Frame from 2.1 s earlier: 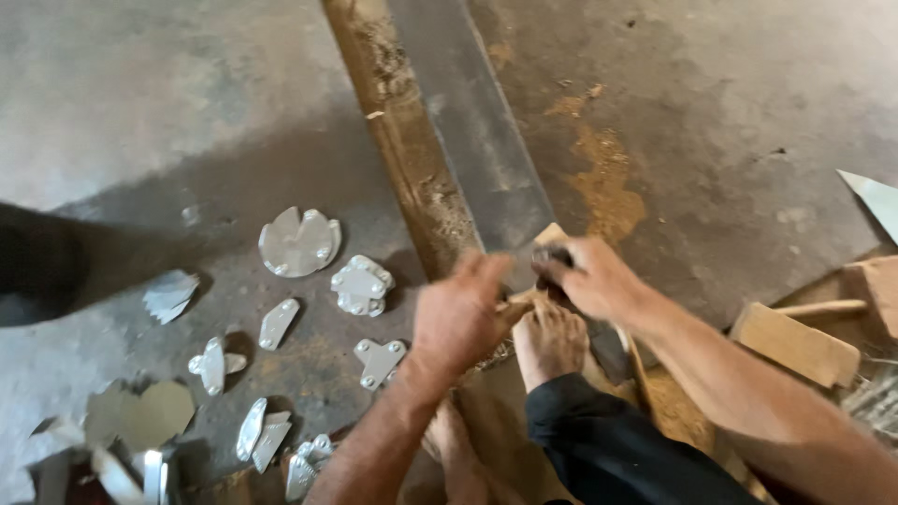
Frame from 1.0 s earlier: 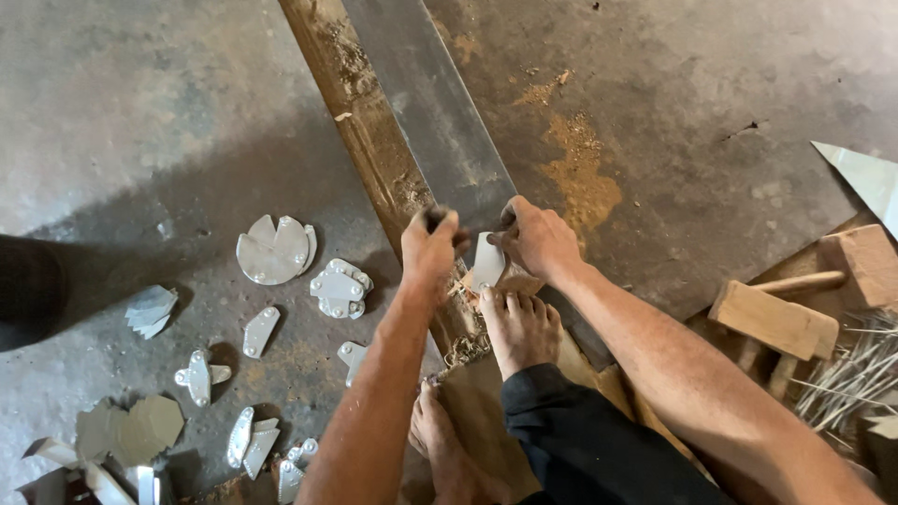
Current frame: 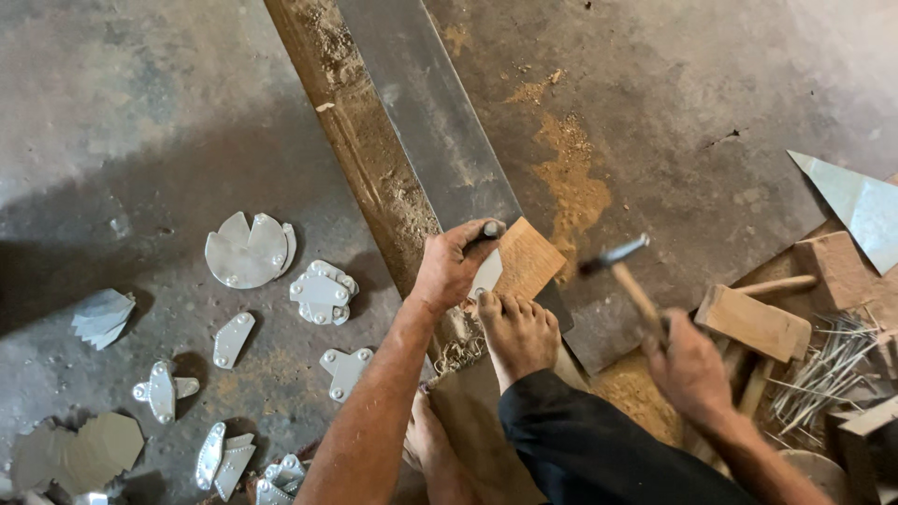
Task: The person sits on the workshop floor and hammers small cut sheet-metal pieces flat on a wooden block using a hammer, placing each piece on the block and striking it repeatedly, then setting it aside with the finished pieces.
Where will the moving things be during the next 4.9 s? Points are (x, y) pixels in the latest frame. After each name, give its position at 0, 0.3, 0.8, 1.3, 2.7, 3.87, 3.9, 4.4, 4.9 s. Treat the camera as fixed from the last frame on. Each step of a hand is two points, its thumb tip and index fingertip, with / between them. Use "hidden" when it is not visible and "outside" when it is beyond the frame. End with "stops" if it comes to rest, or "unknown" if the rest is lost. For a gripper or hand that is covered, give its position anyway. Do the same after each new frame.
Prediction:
metal hammer with wooden handle: (631, 288) (627, 233) (633, 277) (621, 286) (743, 281) (576, 281) (582, 285) (541, 305) (535, 309)
dark steel punch: (484, 236) (485, 237) (485, 250) (492, 256) (492, 259) (485, 250) (476, 240) (457, 238) (463, 236)
left hand: (497, 241)/(497, 223) (496, 242)/(496, 226) (498, 254)/(498, 237) (502, 262)/(503, 245) (506, 266)/(505, 251) (494, 254)/(493, 245) (489, 246)/(487, 239) (480, 253)/(467, 241) (477, 247)/(480, 232)
right hand: (634, 323)/(649, 319) (645, 282)/(651, 283) (624, 306)/(630, 304) (612, 310)/(615, 327) (657, 335)/(647, 347) (603, 338)/(620, 339) (605, 337)/(623, 339) (566, 345)/(588, 343) (559, 348)/(583, 345)

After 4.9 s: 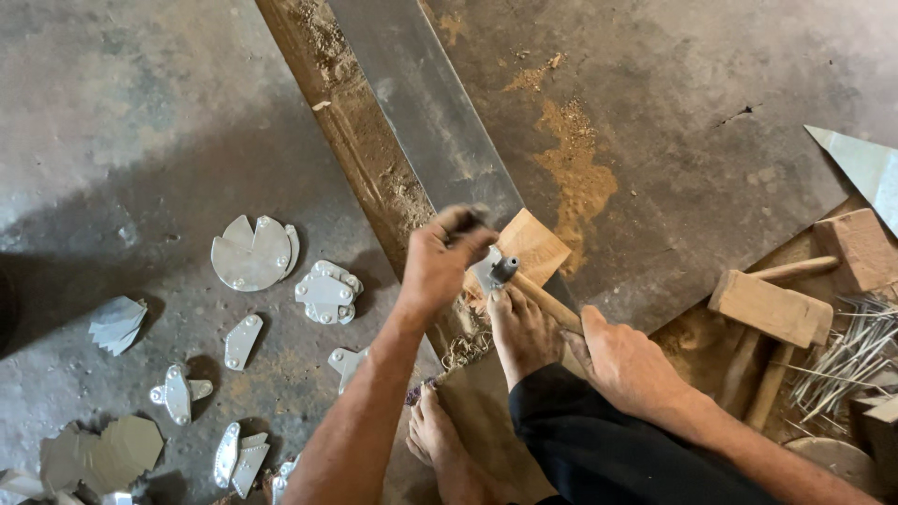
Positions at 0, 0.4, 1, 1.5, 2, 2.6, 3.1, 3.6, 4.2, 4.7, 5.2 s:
metal hammer with wooden handle: (542, 297) (558, 289) (737, 244) (723, 247) (735, 251) (672, 284) (663, 279) (608, 287) (578, 284) (585, 286) (806, 219)
dark steel punch: (466, 224) (475, 237) (489, 248) (490, 250) (491, 254) (496, 258) (497, 261) (497, 266) (492, 272) (495, 266) (483, 259)
left hand: (481, 236)/(484, 220) (491, 245)/(494, 227) (501, 251)/(501, 237) (502, 253)/(502, 237) (503, 257)/(503, 241) (507, 261)/(508, 246) (507, 266)/(509, 251) (510, 273)/(510, 259) (512, 277)/(512, 263) (505, 273)/(506, 265) (497, 265)/(498, 252)
right hand: (569, 336)/(594, 332) (588, 336)/(597, 342) (702, 319)/(706, 337) (683, 325)/(683, 338) (658, 333)/(652, 338) (632, 332)/(632, 338) (616, 329)/(624, 326) (602, 334)/(619, 332) (615, 346)/(621, 343) (617, 343)/(631, 344) (727, 345)/(719, 354)

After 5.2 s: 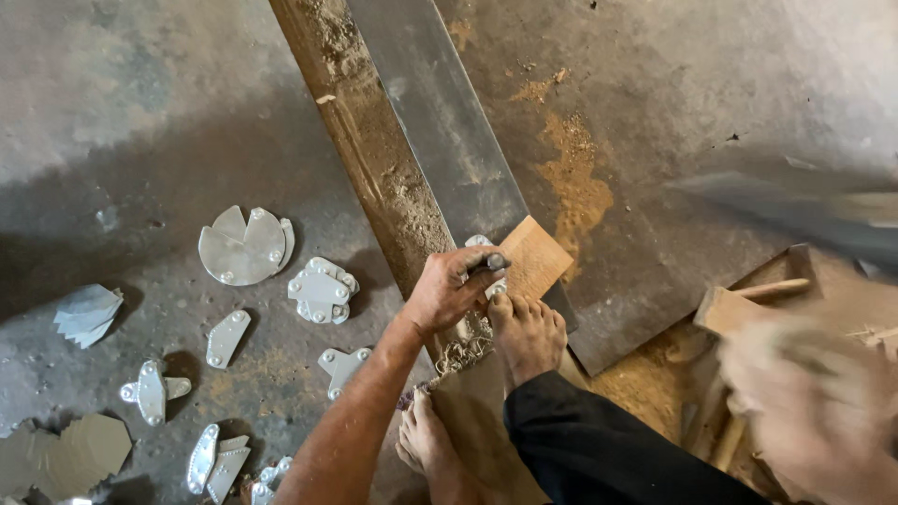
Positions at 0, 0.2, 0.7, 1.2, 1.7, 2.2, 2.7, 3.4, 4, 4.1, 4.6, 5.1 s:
metal hammer with wooden handle: (821, 245) (828, 371) (599, 297) (840, 366) (625, 291) (621, 307) stops
dark steel punch: (487, 265) (489, 268) (501, 280) (495, 271) (478, 250) (578, 339) (566, 355) (569, 339) (530, 326) (541, 314) (523, 237) (529, 232)
small cut sheet-metal piece: (485, 268) (485, 268) (485, 268) (485, 268) (497, 281) (275, 307) (203, 342) stops
small cut sheet-metal piece: (347, 370) (347, 370) (347, 370) (347, 370) (347, 370) (347, 370) (347, 370) (334, 387) (488, 345) (497, 333) (490, 267) (503, 264)
left hand: (501, 272)/(502, 260) (504, 276)/(505, 263) (511, 283)/(512, 273) (511, 279)/(512, 266) (491, 260)/(485, 240) (277, 301)/(296, 278) (269, 369)/(256, 361) (346, 395)/(326, 396) (449, 363)/(450, 361) (459, 360)/(464, 335) (467, 277)/(465, 268) (483, 280)/(474, 270)
right hand: (729, 359)/(721, 368) (647, 359)/(645, 355) (620, 357)/(628, 365) (635, 354)/(639, 355) (627, 334)/(621, 350) (568, 351)/(565, 338) (552, 363)/(549, 349) (551, 348)/(553, 337) (500, 335)/(498, 349) (506, 327)/(496, 327) (490, 244)/(488, 252) (486, 234)/(486, 221)

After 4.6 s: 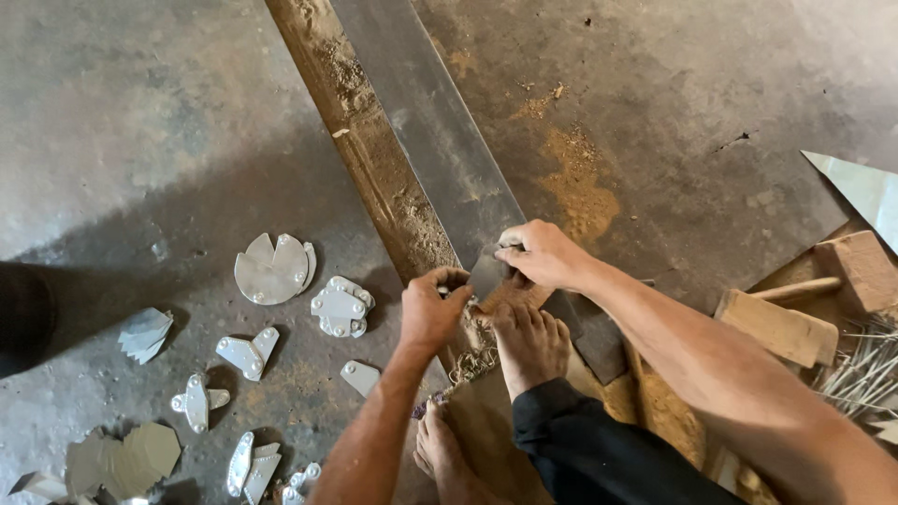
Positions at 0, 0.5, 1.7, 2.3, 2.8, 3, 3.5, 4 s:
dark steel punch: (515, 247) (519, 242) (507, 234) (514, 241) (515, 252) (514, 255) (477, 228) (467, 240)
left hand: (470, 288)/(469, 279) (483, 289)/(476, 281) (485, 238)/(484, 204) (527, 249)/(522, 245) (509, 263)/(515, 246) (505, 273)/(513, 245) (494, 228)/(503, 214) (486, 237)/(489, 221)
right hand: (484, 255)/(484, 262) (478, 246)/(480, 234) (505, 228)/(498, 211) (502, 227)/(497, 203) (504, 232)/(500, 228) (513, 234)/(493, 217) (485, 236)/(503, 217) (546, 237)/(554, 234)

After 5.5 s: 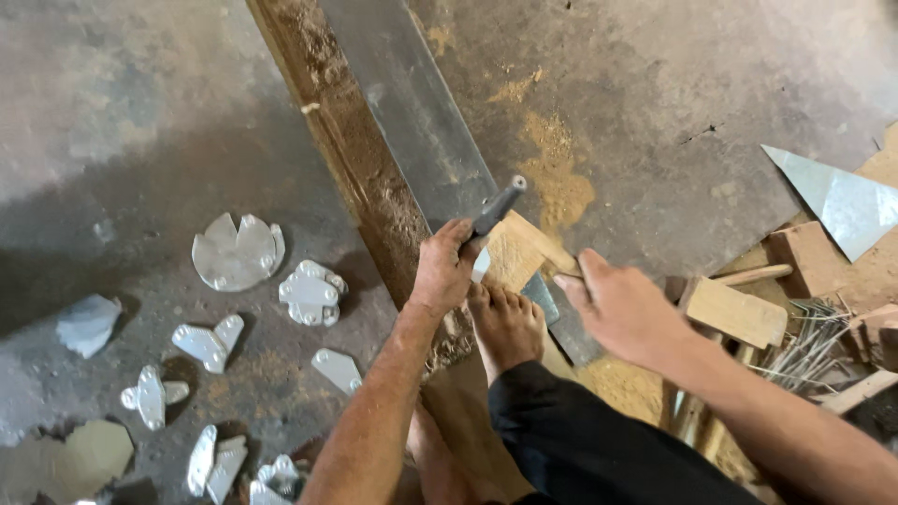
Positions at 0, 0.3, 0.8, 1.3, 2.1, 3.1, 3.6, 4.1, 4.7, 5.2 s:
metal hammer with wooden handle: (540, 245) (755, 186) (847, 200) (849, 208) (555, 261) (555, 271) (547, 284) (524, 293) (528, 293) (594, 257)
dark steel punch: (470, 241) (475, 234) (476, 236) (479, 239) (474, 252) (476, 257) (461, 229) (424, 226) (458, 236) (471, 242)
left hand: (482, 236)/(476, 229) (484, 239)/(486, 226) (485, 240)/(487, 227) (487, 244)/(488, 229) (491, 249)/(487, 227) (492, 258)/(495, 244) (475, 254)/(468, 233) (443, 221)/(430, 231) (477, 238)/(482, 231) (484, 247)/(485, 234)
right hand: (577, 289)/(583, 293) (673, 290)/(663, 291) (504, 266)/(520, 263) (647, 303)/(637, 281) (594, 318)/(610, 326) (581, 319)/(588, 311) (576, 327)/(597, 327) (549, 327)/(570, 322) (550, 329)/(571, 330) (616, 311)/(623, 318)

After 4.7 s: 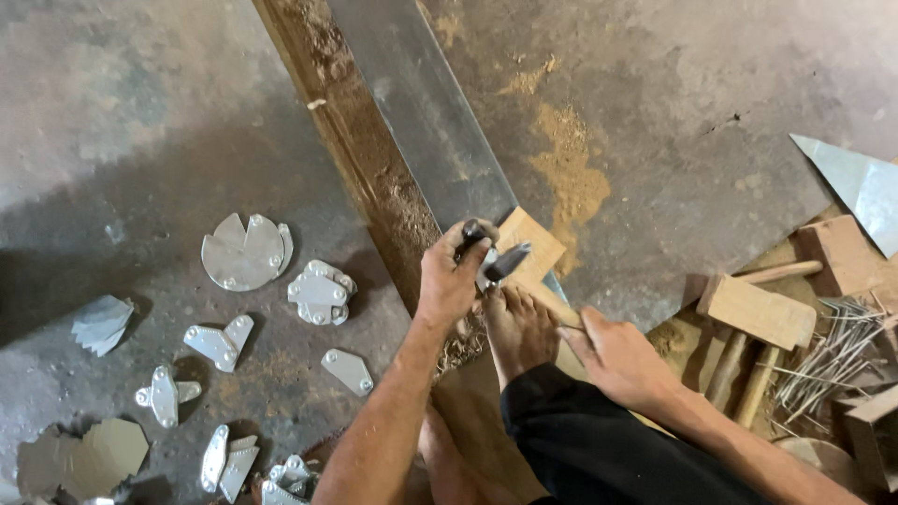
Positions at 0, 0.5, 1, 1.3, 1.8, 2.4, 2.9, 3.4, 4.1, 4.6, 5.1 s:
metal hammer with wooden handle: (542, 293) (612, 257) (564, 270) (889, 239) (875, 245) (839, 303) (845, 330) (845, 342) (582, 281) (629, 286) (768, 226)
dark steel punch: (469, 236) (482, 241) (485, 252) (487, 248) (489, 249) (491, 251) (493, 254) (496, 254) (491, 269) (500, 271) (485, 257)
left hand: (488, 238)/(493, 230) (495, 246)/(496, 233) (496, 251)/(494, 231) (497, 253)/(497, 239) (498, 254)/(499, 240) (501, 257)/(503, 241) (503, 260)/(505, 245) (507, 265)/(508, 249) (513, 268)/(514, 244) (515, 277)/(516, 256) (498, 264)/(497, 251)
right hand: (565, 331)/(587, 332) (636, 315)/(643, 323) (591, 314)/(614, 315) (719, 347)/(699, 328) (712, 341)/(704, 359) (517, 299)/(523, 290) (505, 292)/(517, 282) (503, 296)/(508, 282) (621, 352)/(633, 346) (611, 346)/(624, 343) (514, 310)/(523, 284)

